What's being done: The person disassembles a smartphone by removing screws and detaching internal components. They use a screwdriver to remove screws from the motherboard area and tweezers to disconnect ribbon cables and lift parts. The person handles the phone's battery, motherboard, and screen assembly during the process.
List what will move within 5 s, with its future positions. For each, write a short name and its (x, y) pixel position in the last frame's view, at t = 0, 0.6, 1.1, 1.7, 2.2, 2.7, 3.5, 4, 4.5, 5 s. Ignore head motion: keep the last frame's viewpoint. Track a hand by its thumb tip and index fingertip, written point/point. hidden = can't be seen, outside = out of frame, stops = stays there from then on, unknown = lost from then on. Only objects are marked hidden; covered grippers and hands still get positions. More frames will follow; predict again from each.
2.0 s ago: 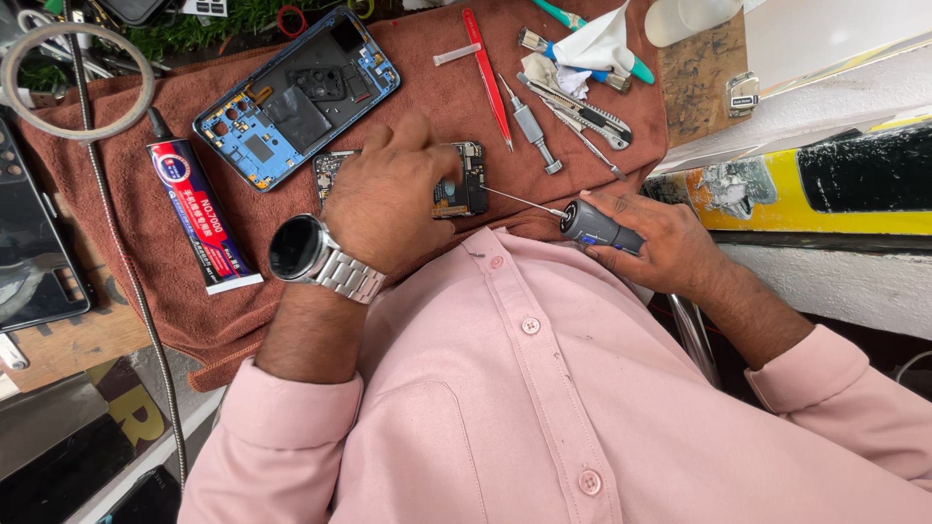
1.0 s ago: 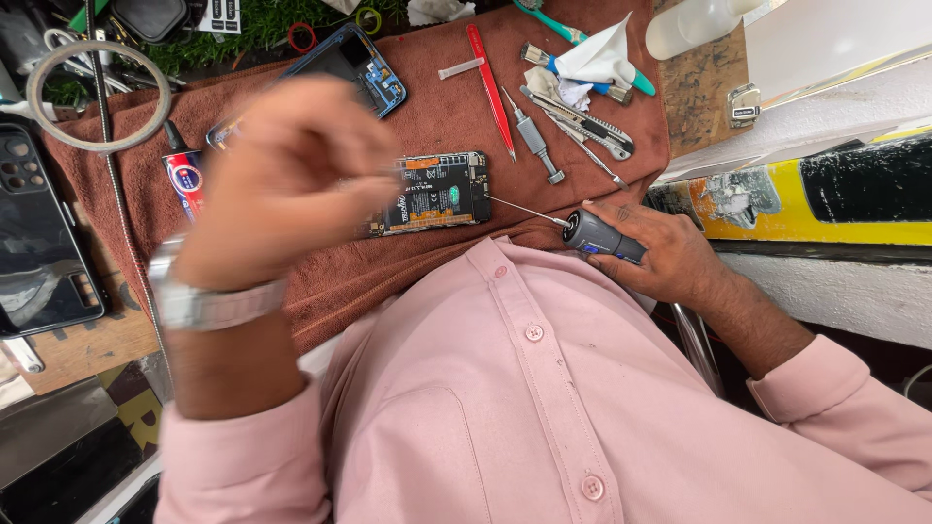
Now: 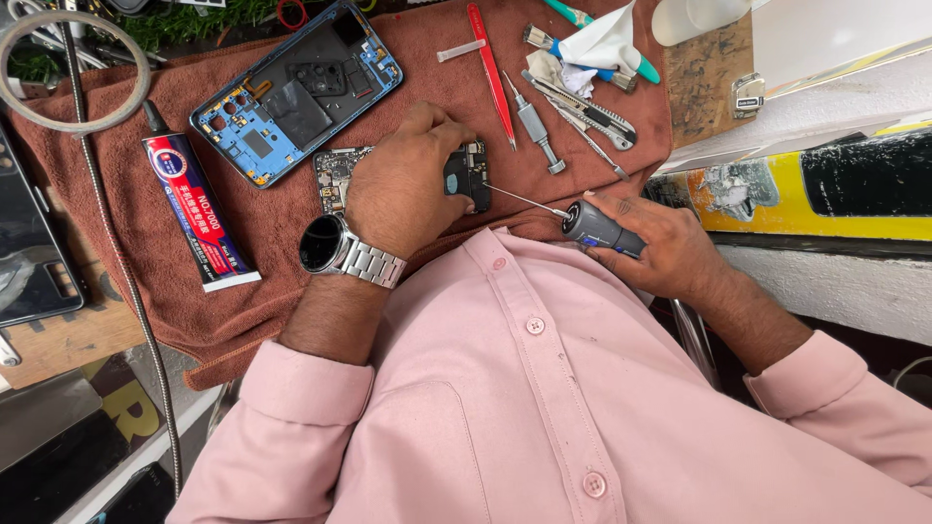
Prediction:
opened smartphone with exposed battery and motherboard: (403, 182) (403, 181) (403, 181) (403, 184) (402, 181) (403, 181) (402, 180) (402, 181) (430, 270) (407, 165)
grey electric rotary tool with thin rod: (601, 229) (602, 230) (601, 230) (608, 236) (609, 238) (609, 239) (609, 241) (607, 242) (614, 312) (611, 227)
left hand: (468, 214)/(473, 141) (466, 211)/(471, 139) (466, 213)/(470, 139) (459, 211)/(466, 139) (459, 213)/(468, 138) (461, 212)/(468, 137) (459, 212)/(467, 140) (459, 213)/(466, 141) (502, 286)/(482, 227) (470, 204)/(471, 122)
right hand: (588, 255)/(591, 190) (588, 255)/(595, 192) (587, 256)/(591, 194) (602, 265)/(597, 199) (602, 264)/(597, 201) (603, 265)/(597, 201) (602, 267)/(596, 205) (602, 267)/(594, 203) (611, 335)/(596, 275) (604, 254)/(597, 190)

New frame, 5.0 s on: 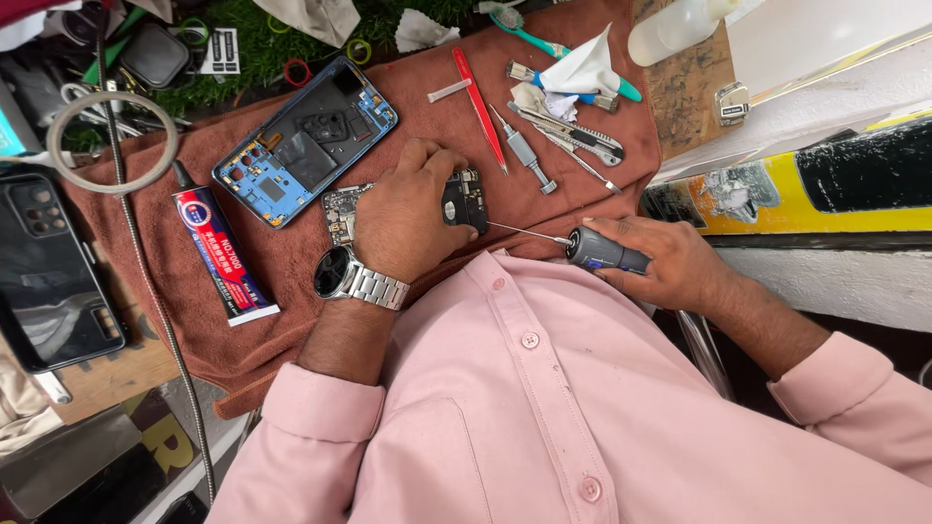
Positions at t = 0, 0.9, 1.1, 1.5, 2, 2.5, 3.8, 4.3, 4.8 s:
opened smartphone with exposed battery and motherboard: (406, 213) (405, 214) (404, 212) (405, 213) (406, 213) (402, 213) (421, 172) stops
grey electric rotary tool with thin rod: (606, 252) (602, 254) (601, 251) (599, 251) (601, 254) (597, 255) (572, 223) stops
left hand: (469, 241)/(463, 168) (466, 240)/(460, 171) (466, 241)/(461, 172) (465, 242)/(461, 172) (460, 245)/(459, 169) (449, 239)/(457, 165) (462, 180)/(406, 129) stops
right hand: (602, 278)/(589, 218) (596, 281)/(586, 219) (593, 278)/(585, 218) (590, 277)/(582, 217) (597, 280)/(586, 221) (594, 282)/(581, 222) (556, 246)/(573, 186) stops

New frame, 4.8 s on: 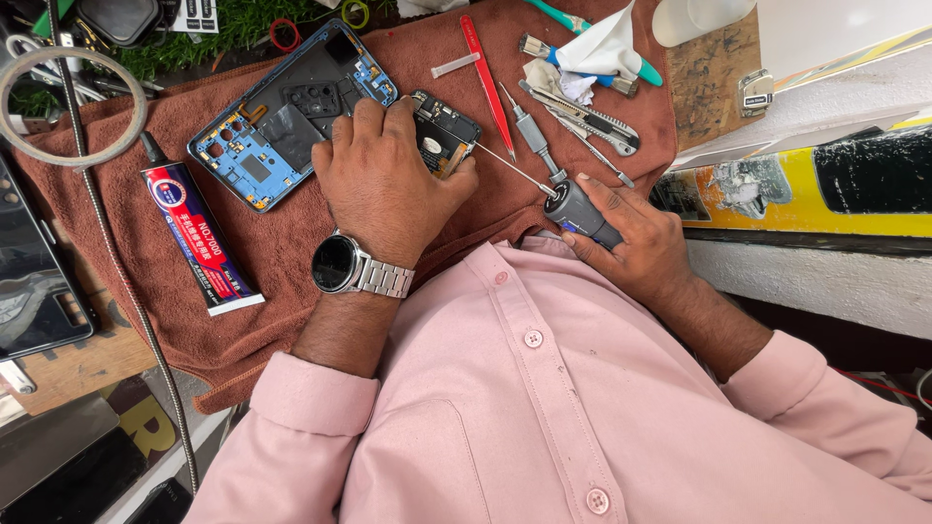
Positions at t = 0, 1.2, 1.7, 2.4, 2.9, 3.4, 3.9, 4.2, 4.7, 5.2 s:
opened smartphone with exposed battery and motherboard: (418, 154) (417, 154) (418, 154) (417, 155) (419, 154) (418, 167) (412, 172) stops
grey electric rotary tool with thin rod: (581, 214) (581, 212) (581, 212) (581, 212) (584, 210) (588, 204) (584, 206) (584, 207) (553, 239) (553, 244)
left hand: (464, 164)/(404, 105) (463, 166)/(405, 105) (463, 164)/(405, 106) (463, 166)/(405, 104) (464, 168)/(405, 107) (453, 180)/(401, 110) (198, 173)/(175, 167) (194, 166)/(170, 166) (413, 208)/(424, 180) (420, 205)/(413, 197)
right hand: (563, 237)/(585, 173) (563, 235)/(585, 171) (562, 237)/(584, 171) (561, 236)/(584, 170) (565, 235)/(589, 171) (571, 228)/(596, 164) (566, 226)/(592, 166) (568, 228)/(593, 168) (544, 272)/(552, 199) (544, 279)/(548, 207)

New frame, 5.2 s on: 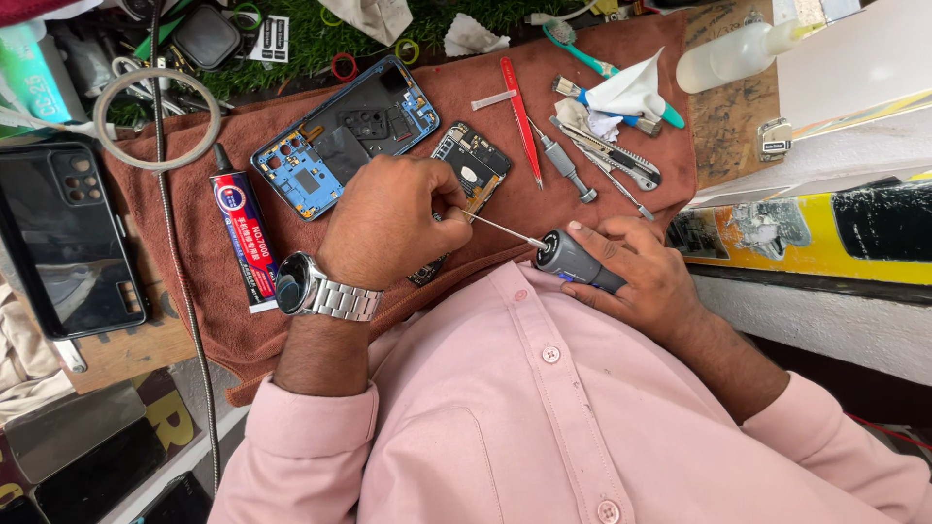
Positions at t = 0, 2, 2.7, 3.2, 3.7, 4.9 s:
grey electric rotary tool with thin rod: (578, 261) (621, 215) (647, 160) (651, 161) (657, 140) (521, 149)
left hand: (457, 215)/(452, 207) (497, 82)/(493, 61) unknown
right hand: (567, 294)/(575, 225) (651, 217)/(598, 183) (685, 169)/(625, 138) (690, 166)/(631, 138) (701, 161)/(657, 129) (518, 184)/(537, 117)

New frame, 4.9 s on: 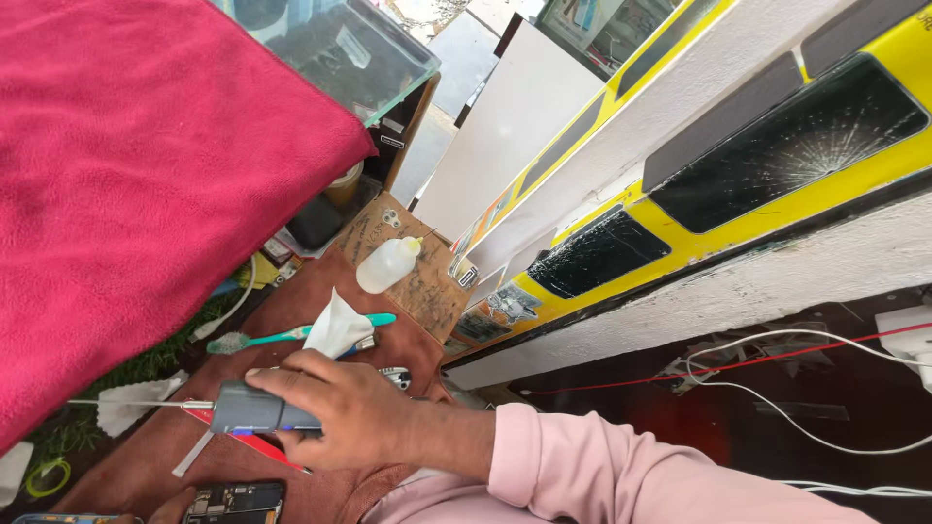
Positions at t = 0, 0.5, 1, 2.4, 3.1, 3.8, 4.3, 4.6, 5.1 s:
opened smartphone with exposed battery and motherboard: hidden hidden (226, 447) (177, 514) outside (182, 523) (184, 522) stops
grey electric rotary tool with thin rod: (262, 409) (267, 323) (257, 326) (229, 371) stops
small silver precision screwdriver: (299, 380) (299, 380) (299, 380) (299, 380) (303, 387) (299, 412) (268, 437) (258, 435) (243, 430)
right hand: (283, 437)/(256, 377) (283, 358)/(266, 296) (291, 371)/(271, 307) (306, 423)/(317, 416) (331, 420)/(325, 403) (288, 434)/(287, 403) (248, 465)/(241, 445) (218, 473)/(225, 454) (217, 466)/(207, 447)

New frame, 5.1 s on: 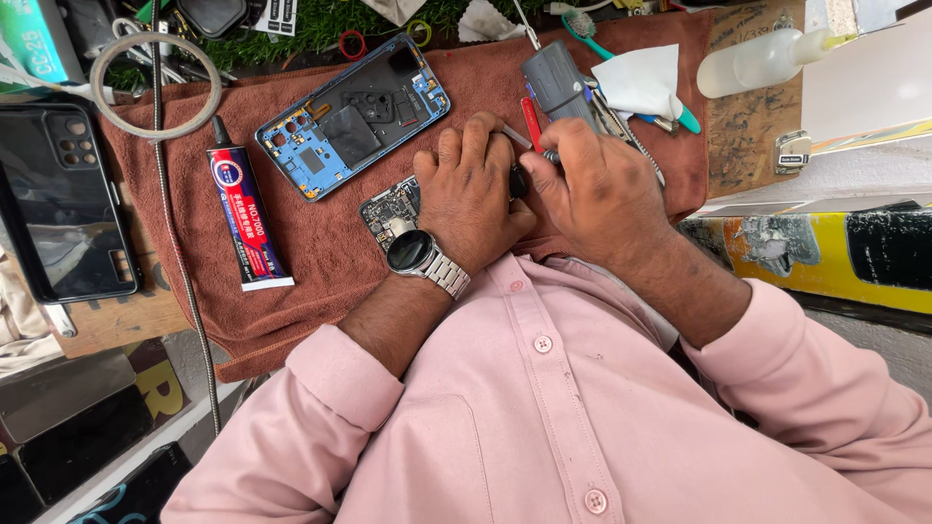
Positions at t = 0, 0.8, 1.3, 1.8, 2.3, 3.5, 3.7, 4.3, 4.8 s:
opened smartphone with exposed battery and motherboard: (443, 201) (442, 201) (442, 201) (445, 200) (441, 215) (475, 193) (478, 188) (478, 203) (497, 211)
small silver precision screwdriver: (549, 156) (544, 163) (564, 164) (595, 165) (554, 176) (593, 158) (601, 155) (601, 155) hidden
red tweezers: (533, 127) (533, 127) (533, 127) (533, 127) (533, 127) (668, 155) (678, 158) (750, 131) (778, 116)
left hand: (516, 210)/(503, 154) (513, 211)/(502, 152) (509, 212)/(506, 153) (489, 178)/(482, 166) (404, 178)/(389, 164) (483, 218)/(457, 137) (488, 203)/(460, 126) (454, 164)/(455, 141) (489, 163)/(502, 136)
right hand: (528, 165)/(543, 140) (552, 176)/(555, 144) (586, 188)/(588, 154) (595, 182)/(625, 162) (553, 207)/(565, 211) (620, 199)/(595, 168) (615, 199)/(610, 178) (663, 167)/(653, 145) (660, 157)/(657, 127)

